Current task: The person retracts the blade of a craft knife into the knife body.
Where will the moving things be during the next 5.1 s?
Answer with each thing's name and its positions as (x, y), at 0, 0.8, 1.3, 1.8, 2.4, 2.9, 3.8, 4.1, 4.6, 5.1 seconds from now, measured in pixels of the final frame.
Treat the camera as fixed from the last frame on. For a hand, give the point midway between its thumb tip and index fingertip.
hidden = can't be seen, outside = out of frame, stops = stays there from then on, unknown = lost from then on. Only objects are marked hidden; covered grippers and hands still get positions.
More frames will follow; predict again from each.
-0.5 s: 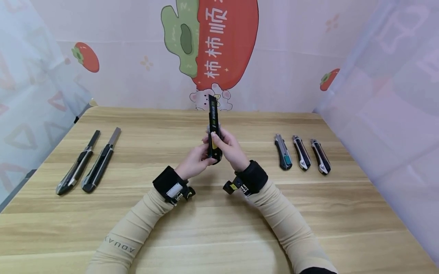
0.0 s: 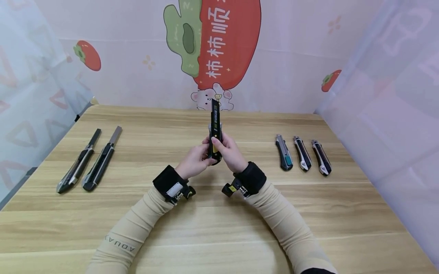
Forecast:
black and yellow craft knife: (216, 135) (215, 135) (211, 133) (211, 135) (211, 135) (208, 135) (224, 142) (247, 143) (262, 152) (262, 153)
left hand: (214, 155) (212, 153) (209, 149) (209, 151) (210, 154) (210, 152) (216, 155) (187, 141) (115, 144) (98, 161)
right hand: (205, 138) (204, 139) (203, 138) (202, 141) (203, 143) (208, 134) (220, 137) (243, 142) (259, 151) (258, 154)

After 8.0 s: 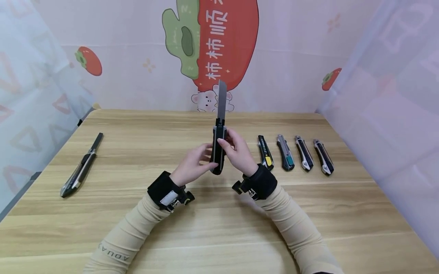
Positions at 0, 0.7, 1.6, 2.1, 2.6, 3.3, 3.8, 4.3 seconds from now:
left hand: (214, 156) (217, 165) (218, 165) (218, 165) (217, 165) (219, 172) stops

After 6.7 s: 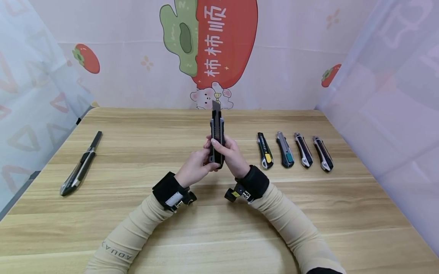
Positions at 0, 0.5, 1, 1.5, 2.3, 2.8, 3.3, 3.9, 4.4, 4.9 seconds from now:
black craft knife with silver blade: (217, 138) (218, 137) (217, 137) (215, 138) (214, 136) (213, 138) (216, 143) (239, 150) stops
left hand: (216, 160) (216, 159) (214, 157) (214, 156) (215, 158) (215, 162) (220, 160) (167, 142) (81, 154) (75, 168)
right hand: (207, 139) (207, 140) (205, 143) (203, 144) (207, 139) (210, 135) (213, 138) (234, 147) stops

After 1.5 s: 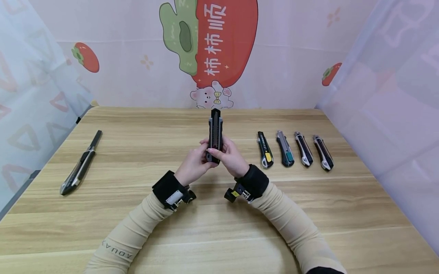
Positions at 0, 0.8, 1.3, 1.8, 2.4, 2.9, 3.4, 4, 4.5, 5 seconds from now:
black craft knife with silver blade: (215, 137) (214, 135) (213, 137) (216, 142) (239, 149) (238, 149) (237, 150) (240, 146) stops
black and silver craft knife with black blade: (80, 167) (80, 167) (80, 167) (80, 167) (80, 167) (78, 165) (74, 166) (81, 165) (127, 139) (199, 134)
left hand: (214, 155) (215, 157) (215, 161) (221, 160) (167, 141) (81, 153) (74, 167) (80, 167) (131, 139) (198, 134)
right hand: (203, 144) (207, 138) (210, 135) (213, 137) (234, 146) (236, 149) (234, 149) (220, 140) (200, 135) (201, 126)

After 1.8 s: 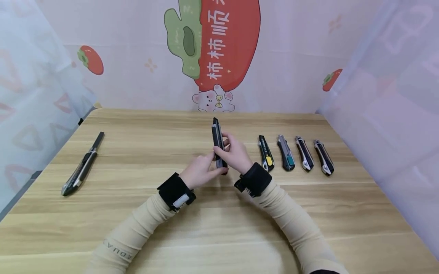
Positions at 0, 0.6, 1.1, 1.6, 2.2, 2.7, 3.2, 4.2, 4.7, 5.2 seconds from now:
black craft knife with silver blade: (219, 145) (241, 152) (240, 152) (238, 152) (242, 149) stops
black and silver craft knife with black blade: (81, 170) (81, 170) (82, 165) (79, 166) (85, 165) (132, 140) (203, 136) (222, 142) (219, 141) (218, 144)
left hand: (222, 162) (169, 143) (83, 154) (77, 168) (83, 168) (134, 141) (201, 137) (212, 141) (214, 156) (217, 163)
right hand: (215, 140) (236, 149) (237, 152) (236, 151) (222, 143) (202, 137) (203, 129) (217, 132) (216, 131) (208, 132)

